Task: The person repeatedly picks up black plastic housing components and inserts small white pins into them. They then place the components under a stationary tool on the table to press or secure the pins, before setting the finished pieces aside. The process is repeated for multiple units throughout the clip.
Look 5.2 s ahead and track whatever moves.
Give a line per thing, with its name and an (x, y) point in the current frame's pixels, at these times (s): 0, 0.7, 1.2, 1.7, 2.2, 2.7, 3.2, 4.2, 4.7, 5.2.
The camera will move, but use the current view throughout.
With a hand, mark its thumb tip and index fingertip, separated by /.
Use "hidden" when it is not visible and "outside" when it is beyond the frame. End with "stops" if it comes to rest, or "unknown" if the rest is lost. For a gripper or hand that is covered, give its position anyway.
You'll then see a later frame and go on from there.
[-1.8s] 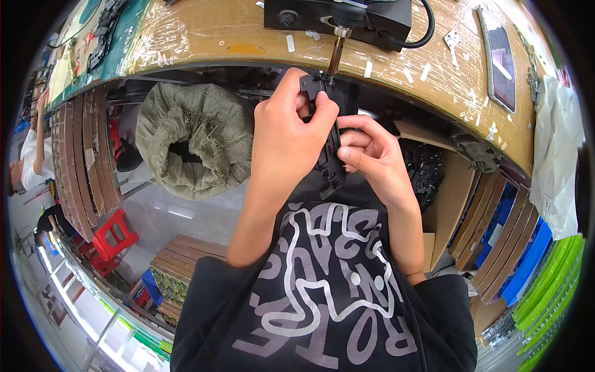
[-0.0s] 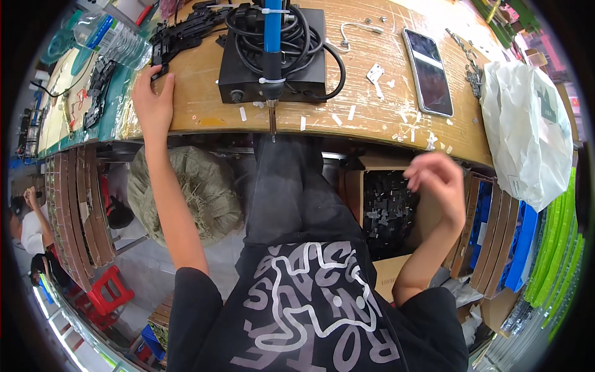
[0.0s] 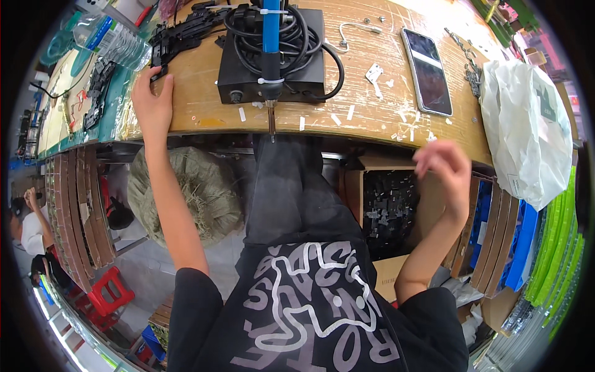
black plastic housing: (160, 51) (161, 55) (146, 61) (201, 166) (278, 191) (285, 199) (284, 204) (287, 246) (288, 192) (287, 188)
small silvery-white pin: hidden hidden (458, 49) (421, 123) (354, 188) (342, 189) (341, 188) hidden hidden hidden
left hand: (169, 75)/(157, 69) (160, 81)/(154, 75) (146, 79)/(140, 82) (180, 167)/(163, 147) (265, 197)/(241, 180) (269, 211)/(244, 196) (273, 220)/(247, 206) (304, 206)/(320, 208) (273, 158)/(274, 157) (272, 153)/(273, 150)
right hand: (428, 158)/(423, 145) (456, 42)/(453, 34) (461, 48)/(461, 47) (428, 128)/(427, 115) (351, 196)/(360, 187) (344, 195)/(352, 188) (344, 194)/(352, 187) (324, 204)/(337, 183) (302, 205)/(298, 179) (302, 200)/(298, 173)

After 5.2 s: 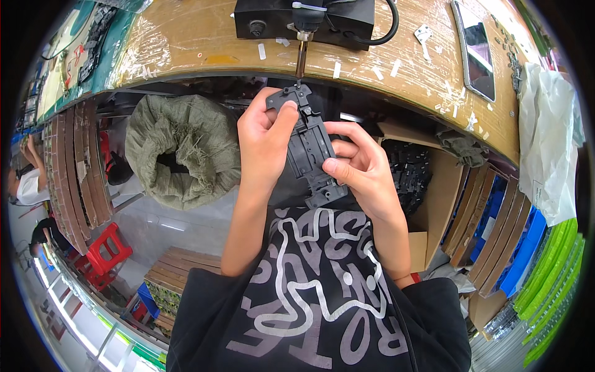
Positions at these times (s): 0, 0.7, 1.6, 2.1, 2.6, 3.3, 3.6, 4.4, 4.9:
black plastic housing: hidden hidden hidden hidden hidden outside outside (90, 153) (313, 199)
right hand: (326, 163)/(323, 129) (321, 156)/(319, 125) (323, 156)/(319, 122) (323, 155)/(320, 124) (327, 157)/(325, 127) (426, 180)/(431, 177) (512, 130)/(511, 120) (519, 94)/(521, 85) (372, 188)/(377, 181)

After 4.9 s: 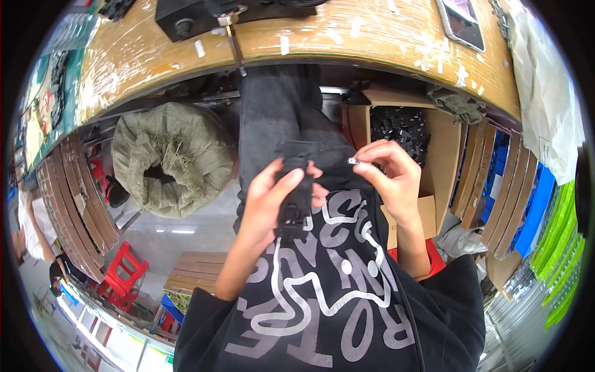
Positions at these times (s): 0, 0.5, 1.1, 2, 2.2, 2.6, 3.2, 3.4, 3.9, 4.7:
black plastic housing: (296, 189) (315, 182) (323, 173) (309, 179) (307, 180) (302, 183) (301, 182) (296, 181) (290, 183) (283, 151)
small silvery-white pin: (353, 161) (339, 160) (344, 168) (365, 146) (361, 145) (355, 144) (353, 144) (349, 143) hidden hidden
left hand: (297, 171)/(306, 165) (311, 173)/(319, 163) (326, 175)/(313, 164) (316, 193)/(279, 194) (316, 194)/(279, 198) (310, 196)/(275, 197) (309, 196)/(274, 195) (304, 194)/(270, 194) (305, 211)/(270, 193) (267, 117)/(271, 109)
right hand: (359, 166)/(363, 157) (344, 166)/(350, 158) (344, 168)/(352, 159) (370, 139)/(374, 146) (366, 136)/(370, 145) (360, 136)/(365, 142) (356, 135)/(362, 139) (351, 136)/(359, 138) (347, 135)/(345, 131) (302, 118)/(295, 102)

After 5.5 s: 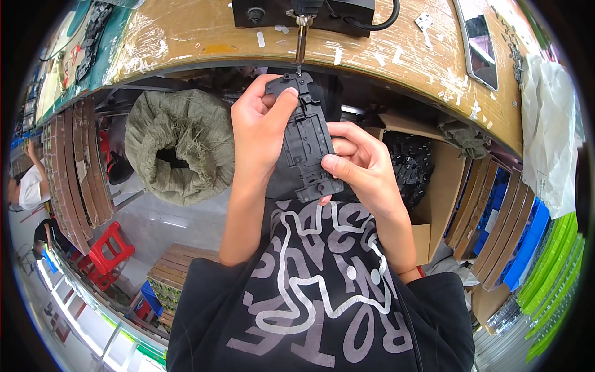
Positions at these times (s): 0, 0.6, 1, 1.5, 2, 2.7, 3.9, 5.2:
black plastic housing: (306, 138) (304, 136) (302, 134) (303, 130) (305, 132) (352, 127) hidden hidden
black plastic housing: hidden hidden hidden hidden hidden hidden outside (317, 166)
left hand: (294, 89)/(295, 81) (293, 87)/(292, 80) (290, 86)/(290, 78) (290, 83)/(289, 75) (293, 83)/(292, 75) (268, 86)/(262, 84) outside (307, 161)/(299, 144)
right hand: (327, 158)/(316, 134) (325, 155)/(314, 132) (324, 153)/(313, 130) (324, 148)/(313, 126) (327, 150)/(315, 127) (367, 140)/(365, 131) (500, 34)/(497, 30) (374, 167)/(385, 157)

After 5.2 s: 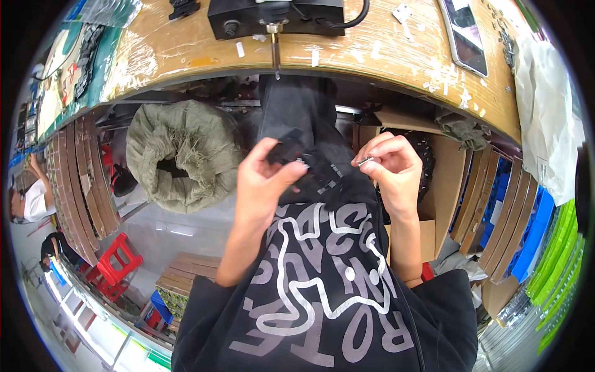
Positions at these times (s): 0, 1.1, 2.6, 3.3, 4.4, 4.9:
black plastic housing: (307, 167) (323, 191) (289, 139) (287, 138) (289, 131) hidden
small silvery-white pin: (363, 162) (344, 176) hidden hidden hidden hidden
left hand: (297, 163)/(288, 147) (340, 195)/(331, 181) (277, 93)/(280, 88) (275, 91)/(276, 85) (277, 89)/(278, 84) (164, 28)/(163, 29)
right hand: (365, 166)/(375, 154) (342, 183)/(355, 174) (310, 179)/(310, 152) (308, 174)/(305, 147) (312, 161)/(308, 141) (420, 170)/(421, 173)

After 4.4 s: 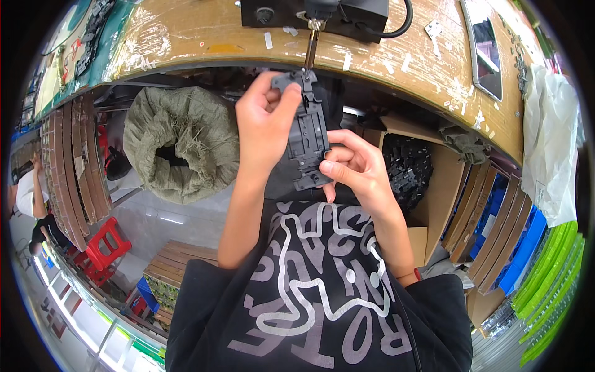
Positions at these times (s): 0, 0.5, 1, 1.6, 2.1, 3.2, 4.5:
black plastic housing: hidden outside outside (147, 50) (328, 141) (334, 142) (316, 200)
small silvery-white pin: hidden hidden hidden hidden (378, 159) (374, 152) (372, 171)
left hand: (298, 86)/(298, 81) (185, 7)/(182, 9) outside (169, 65)/(163, 57) (353, 175)/(353, 162) (341, 167)/(344, 155) (352, 201)/(336, 189)
right hand: (326, 164)/(322, 143) (420, 177)/(419, 181) (515, 94)/(515, 89) (521, 61)/(522, 57) (390, 156)/(397, 144) (380, 158)/(383, 151) (373, 171)/(380, 164)

